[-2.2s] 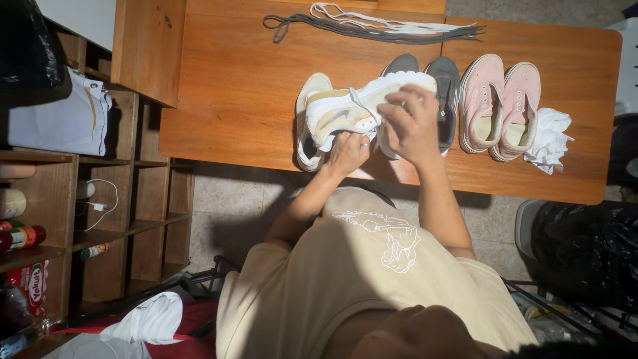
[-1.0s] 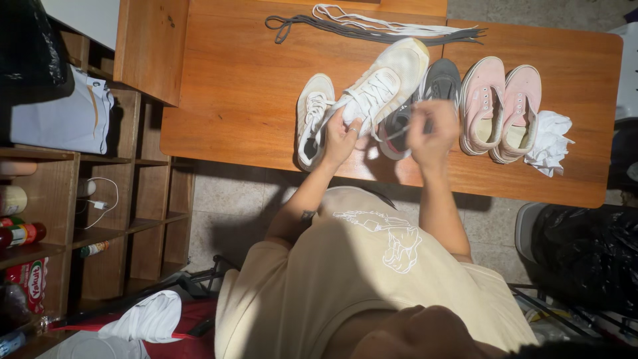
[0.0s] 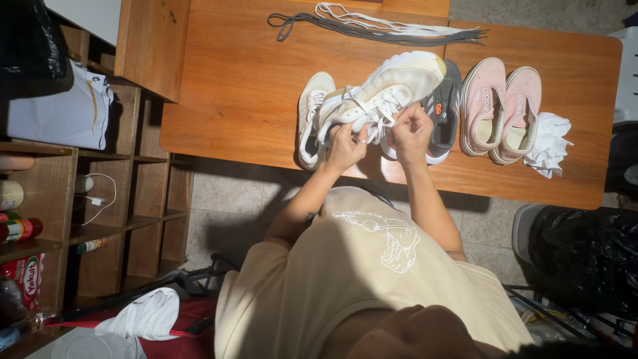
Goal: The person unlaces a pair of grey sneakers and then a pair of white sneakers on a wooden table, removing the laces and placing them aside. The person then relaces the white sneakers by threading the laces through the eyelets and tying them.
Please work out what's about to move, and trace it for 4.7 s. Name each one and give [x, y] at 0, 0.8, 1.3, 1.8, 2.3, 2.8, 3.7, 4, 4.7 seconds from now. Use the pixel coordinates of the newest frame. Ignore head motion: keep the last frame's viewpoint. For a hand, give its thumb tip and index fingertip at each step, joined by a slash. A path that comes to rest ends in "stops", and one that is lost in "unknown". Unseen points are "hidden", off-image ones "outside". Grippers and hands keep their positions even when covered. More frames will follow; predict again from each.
white and beige sneaker: [383, 97] [379, 98] [370, 88] [378, 90] [383, 102] [379, 97] [366, 91] [375, 99] [373, 101]
left hand: [367, 127]/[364, 118] [363, 125]/[361, 117] [357, 120]/[355, 109] [361, 121]/[359, 107] [356, 119]/[362, 103] [356, 120]/[361, 102] [350, 117]/[352, 107] [356, 119]/[362, 110] [359, 123]/[367, 109]
right hand: [394, 121]/[400, 124] [406, 111]/[403, 119] [418, 116]/[416, 123] [390, 126]/[391, 130] [414, 102]/[411, 112] [392, 130]/[389, 128] [404, 120]/[414, 113] [405, 111]/[409, 101] [374, 109]/[377, 101]

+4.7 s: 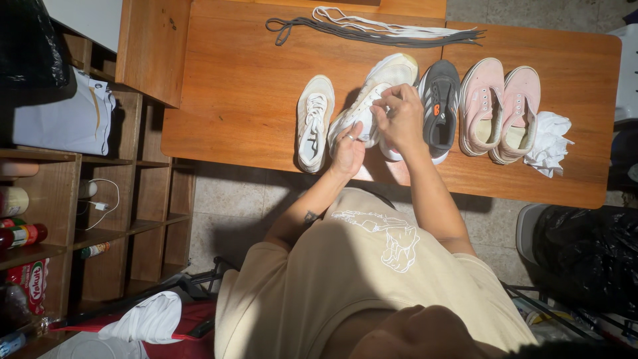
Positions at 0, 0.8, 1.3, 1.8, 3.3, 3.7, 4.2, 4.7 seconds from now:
white and beige sneaker: [372, 102] [373, 105] [374, 104] [372, 104] [372, 112] [378, 112] [374, 116] [386, 121]
white shoelace: [377, 102] [381, 104] [385, 110] [384, 111] [397, 111] [403, 109] [397, 115] [409, 119]
left hand: [358, 124]/[367, 110] [360, 114]/[372, 105] [370, 116]/[374, 106] [369, 117]/[374, 110] [367, 118]/[375, 112] [368, 118]/[378, 115] [368, 120]/[377, 116] [372, 124]/[380, 119]
right hand: [373, 109]/[376, 102] [382, 112]/[386, 106] [396, 103]/[399, 101] [388, 111]/[388, 102] [413, 92]/[416, 95] [430, 87]/[438, 78] [426, 83]/[426, 87] [467, 70]/[467, 70]

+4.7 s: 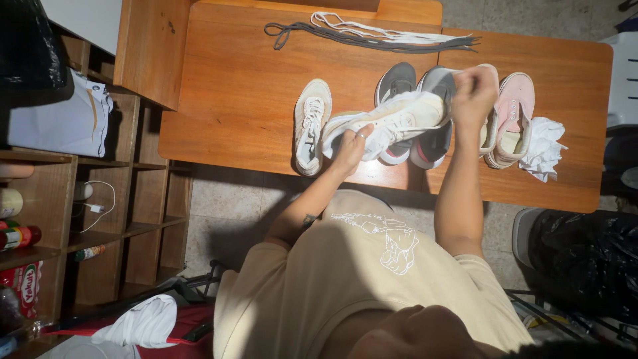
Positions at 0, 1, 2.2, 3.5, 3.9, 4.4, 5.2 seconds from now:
white and beige sneaker: [385, 124] [363, 118] [383, 105] [378, 104] stops
white shoelace: [407, 122] [395, 119] [381, 111] [389, 106] [389, 115] [387, 107] [385, 108]
left hand: [370, 127]/[378, 122] [379, 125]/[379, 123] [361, 115]/[368, 105] [378, 138]/[376, 119] [373, 135]/[373, 121] [374, 136]/[372, 116] [369, 133]/[366, 117]
right hand: [464, 74]/[464, 74] [415, 92]/[412, 93] [417, 109]/[418, 104] [390, 117]/[394, 120] [406, 124]/[400, 127] [391, 121]/[395, 120] [390, 119]/[391, 117]

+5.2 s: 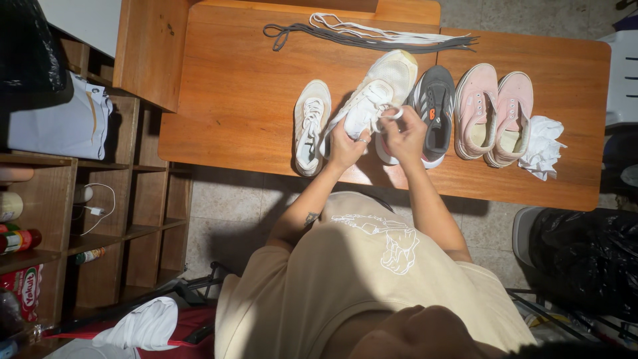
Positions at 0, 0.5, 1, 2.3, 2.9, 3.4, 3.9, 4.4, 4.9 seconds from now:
white shoelace: [382, 107] [387, 111] [389, 104] [414, 106] [395, 122] [393, 130] [379, 104] [363, 110] [375, 123]
left hand: [366, 132]/[363, 116] [364, 129]/[360, 110] [359, 127]/[356, 108] [366, 130]/[362, 110] [366, 131]/[359, 111] [356, 129]/[351, 108] [365, 130]/[362, 115] [340, 119]/[352, 107] [357, 123]/[366, 120]
right hand: [387, 118]/[388, 116] [401, 115]/[403, 102] [421, 109]/[418, 108] [428, 100]/[430, 102] [381, 120]/[385, 119] [404, 145]/[401, 134] [393, 113]/[395, 104] [371, 125]/[377, 120] [378, 109]/[379, 111]

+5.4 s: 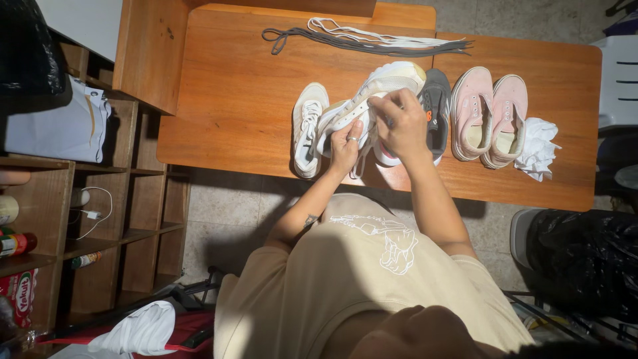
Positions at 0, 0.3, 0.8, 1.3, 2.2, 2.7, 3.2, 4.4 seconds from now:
white and beige sneaker: [367, 106] [363, 105] [376, 109] [368, 106] [358, 111] stops
white shoelace: [371, 128] [370, 125] [381, 127] [379, 128] [372, 135] [371, 122] [384, 122] [400, 117]
left hand: [359, 123]/[362, 117] [360, 124]/[361, 117] [350, 113]/[371, 109] [364, 121]/[370, 113] [359, 121]/[360, 119] [355, 119]/[356, 120] [358, 122]/[359, 127] [353, 119]/[355, 126]
right hand: [377, 111]/[374, 100] [374, 109]/[376, 104] [394, 107]/[395, 106] [396, 104]/[396, 108] [393, 115]/[395, 114] [392, 117]/[395, 102] [420, 100]/[419, 103] [463, 95]/[463, 95]

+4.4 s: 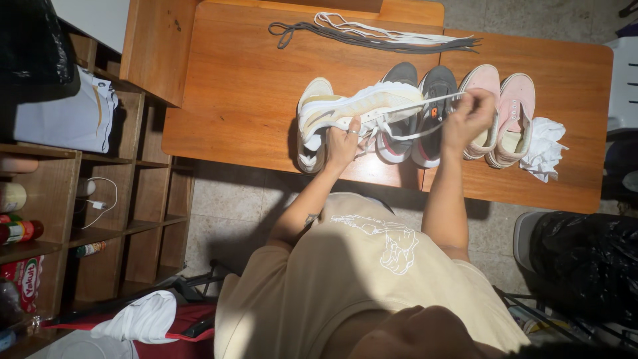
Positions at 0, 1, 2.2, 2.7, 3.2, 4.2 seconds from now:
white and beige sneaker: [359, 112] [357, 114] [371, 101] [366, 99] [367, 101] [359, 100]
white shoelace: [404, 116] [389, 122] [393, 108] [389, 107] [391, 110] [388, 114]
left hand: [357, 117]/[358, 124] [364, 123]/[364, 127] [349, 111]/[364, 110] [346, 110]/[356, 106] [350, 111]/[357, 112] [345, 105]/[349, 103]
right hand: [468, 94]/[469, 94] [434, 98]/[431, 97] [388, 120]/[390, 113] [388, 116]/[392, 110] [392, 119]/[396, 120] [406, 123]/[408, 122]

